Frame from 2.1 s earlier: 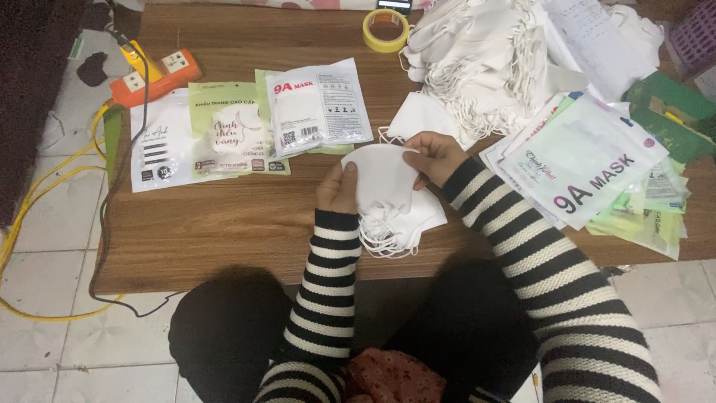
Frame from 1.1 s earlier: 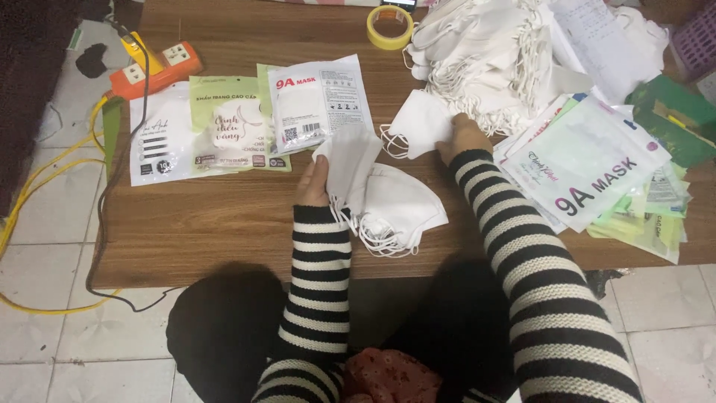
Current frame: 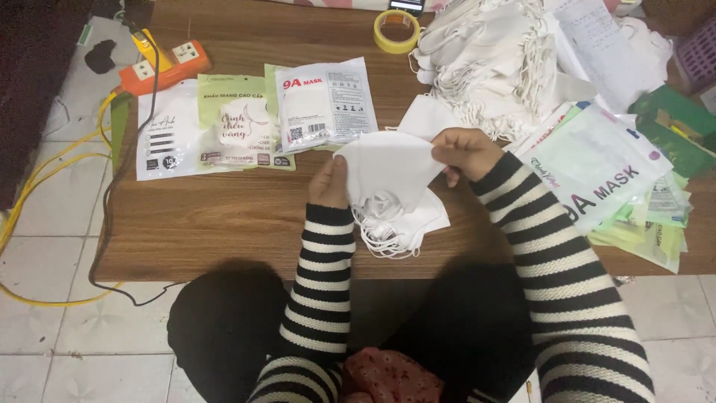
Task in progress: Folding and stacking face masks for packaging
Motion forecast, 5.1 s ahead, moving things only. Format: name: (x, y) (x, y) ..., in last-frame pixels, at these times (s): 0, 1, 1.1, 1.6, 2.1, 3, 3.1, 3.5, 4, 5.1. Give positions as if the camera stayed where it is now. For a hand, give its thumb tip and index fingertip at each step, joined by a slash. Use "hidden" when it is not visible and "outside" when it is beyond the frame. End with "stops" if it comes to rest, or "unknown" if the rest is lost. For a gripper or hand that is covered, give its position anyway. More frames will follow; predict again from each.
stack of white face masks: (378, 185) (373, 173) (373, 172) (370, 170) (369, 170) (373, 174) (368, 169) (359, 164) (363, 164) (374, 176)
stack of white face masks: (412, 218) (412, 218) (412, 218) (412, 218) (412, 218) (412, 218) (412, 218) (401, 223) (443, 135) (460, 131)
white face mask: (428, 115) (431, 122) (431, 121) (429, 121) (458, 94) (373, 163) hidden hidden hidden hidden
left hand: (338, 156)/(344, 149) (335, 156)/(342, 147) (334, 157)/(341, 148) (335, 155)/(340, 145) (331, 157)/(337, 148) (340, 157)/(340, 150) (328, 155)/(332, 148) (321, 151)/(328, 143) (325, 156)/(328, 147) (336, 162)/(338, 154)
right hand: (436, 151)/(430, 154) (446, 145)/(450, 133) (448, 153)/(450, 139) (451, 133)/(454, 129) (500, 96)/(500, 90) (417, 148)/(418, 145) (398, 180)/(407, 160) (386, 212)/(397, 172) (461, 137)/(468, 97) (458, 135)/(457, 116)

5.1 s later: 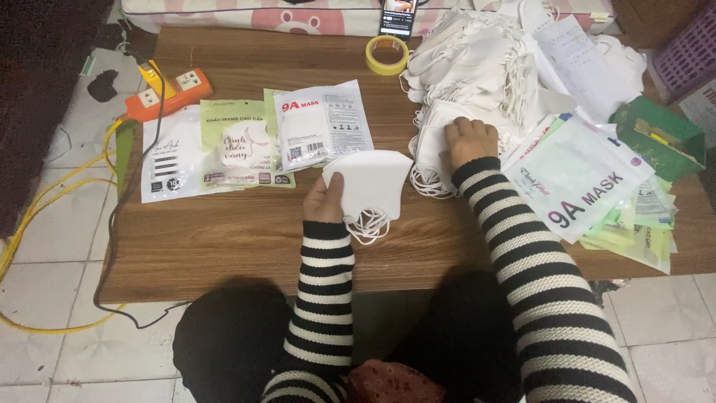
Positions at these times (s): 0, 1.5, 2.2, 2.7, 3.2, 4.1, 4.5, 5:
stack of white face masks: (370, 188) (391, 208) (393, 199) stops
white face mask: (443, 137) (397, 199) hidden hidden hidden hidden hidden hidden
white face mask: hidden hidden (442, 140) (439, 149) (433, 154) (431, 155) (430, 154) (434, 143)
left hand: (334, 176)/(336, 167) (367, 181)/(375, 179) (361, 177)/(364, 171) stops
right hand: (451, 147)/(449, 130) (393, 170)/(394, 166) (449, 158)/(458, 132) (455, 141)/(459, 131) (446, 158)/(451, 140) (448, 157)/(452, 141) (445, 157)/(449, 146) (446, 144)/(451, 139)

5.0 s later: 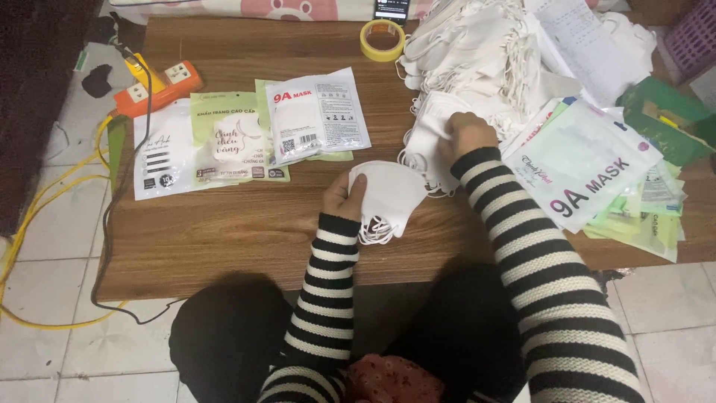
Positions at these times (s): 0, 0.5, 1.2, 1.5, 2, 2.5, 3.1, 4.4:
stack of white face masks: (388, 195) (377, 192) (384, 206) (388, 206) (396, 211) stops
white face mask: (432, 134) (428, 134) (394, 192) (394, 194) (400, 202) hidden hidden hidden
white face mask: hidden hidden hidden hidden hidden (435, 142) (430, 139) (396, 198)
left hand: (359, 175)/(362, 168) (356, 174)/(362, 169) (353, 172)/(359, 168) (354, 169)/(365, 167) (372, 184)/(379, 173) (376, 190)/(388, 181) (375, 187)/(382, 179) (372, 183)/(377, 184)
right hand: (444, 135)/(450, 130) (441, 122)/(446, 109) (396, 173)/(393, 163) (393, 177)/(390, 167) (389, 187)/(389, 168) (444, 154)/(455, 128) (446, 132)/(448, 124) (452, 149)/(452, 130)

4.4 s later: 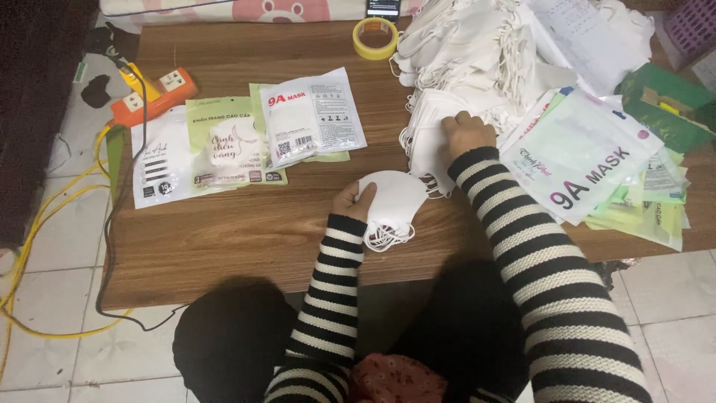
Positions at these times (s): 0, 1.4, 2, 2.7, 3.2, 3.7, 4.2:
white face mask: (434, 137) (396, 195) (371, 180) (371, 182) (361, 185) hidden hidden
white face mask: hidden hidden (434, 140) (429, 150) (403, 167) (382, 184) (373, 181)
left hand: (369, 183)/(374, 184) (359, 176)/(367, 171) (331, 172)/(335, 163) (330, 174)/(337, 167) (339, 174)/(343, 165) (347, 175)/(352, 167) (335, 175)/(339, 166)
right hand: (450, 146)/(449, 127) (393, 174)/(392, 167) (437, 143)/(439, 128) (448, 140)/(449, 133) (412, 147)/(412, 138) (388, 169)/(387, 163) (448, 135)/(449, 123)

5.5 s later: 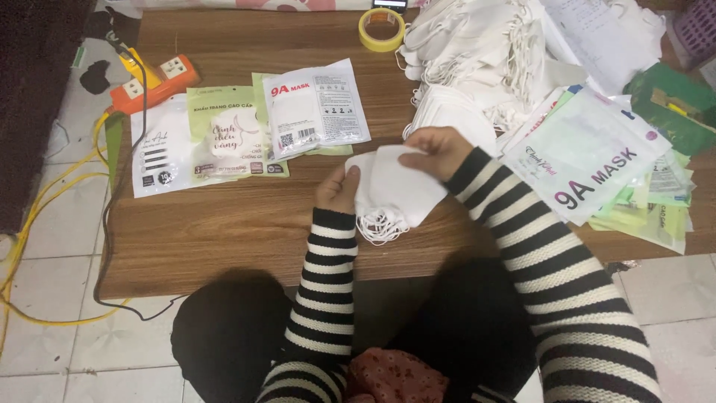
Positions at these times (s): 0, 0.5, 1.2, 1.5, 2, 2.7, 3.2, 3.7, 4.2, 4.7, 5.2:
white face mask: (407, 181) (401, 197) (397, 196) (392, 187) hidden hidden hidden hidden hidden hidden hidden
white face mask: hidden hidden hidden hidden (445, 128) (440, 122) (413, 180) (395, 194) (396, 190) hidden hidden
left hand: (351, 169)/(355, 160) (355, 171)/(360, 162) (356, 171)/(363, 165) (355, 169)/(361, 162) (354, 170)/(357, 163) (356, 170)/(359, 164) (358, 171)/(361, 163) (357, 171)/(365, 166) (367, 176)/(368, 162) (370, 177)/(376, 166) (375, 178)/(377, 167)
right hand: (401, 164)/(402, 154) (400, 170)/(399, 163) (387, 177)/(388, 171) (403, 149)/(402, 145) (460, 139)/(469, 112) (469, 120)/(469, 113) (406, 170)/(405, 134) (391, 183)/(389, 158) (413, 145)/(411, 132) (463, 137)/(474, 115) (468, 128)/(471, 127)

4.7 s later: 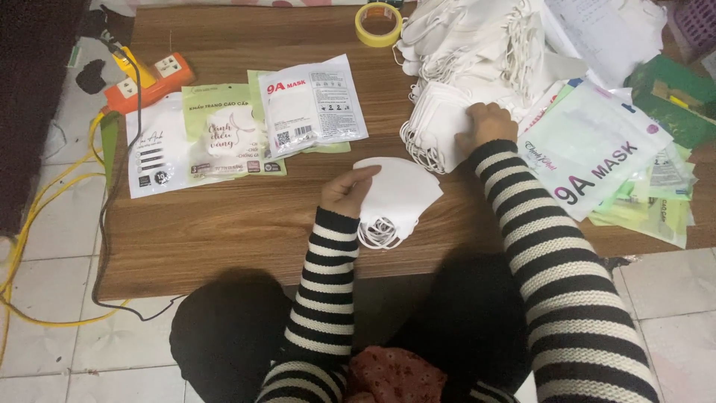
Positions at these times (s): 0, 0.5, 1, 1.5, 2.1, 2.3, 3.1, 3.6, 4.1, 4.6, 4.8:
stack of white face masks: (395, 200) (395, 200) (395, 200) (395, 200) (395, 200) (395, 200) (382, 211) (400, 186) (418, 144) stops
white face mask: (443, 125) (441, 129) (440, 128) (436, 122) (396, 195) (398, 197) (323, 168) (342, 175) (365, 180) stops
left hand: (367, 178)/(372, 167) (372, 179)/(374, 167) (370, 177)/(374, 168) (366, 173)/(373, 165) (361, 171)/(366, 168) (364, 173)/(368, 171) (283, 160)/(289, 149) (300, 164)/(307, 150) (332, 167)/(339, 161) (338, 171)/(347, 160) (338, 169)/(343, 161)
right hand: (461, 135)/(472, 113) (465, 126)/(469, 125) (461, 133)/(469, 116) (462, 107)/(465, 102) (391, 170)/(389, 166) (397, 158)/(397, 154) (374, 208)/(381, 165) (410, 175)/(412, 143) (442, 141)/(443, 120) (442, 142)/(442, 113) (434, 127)/(436, 116)

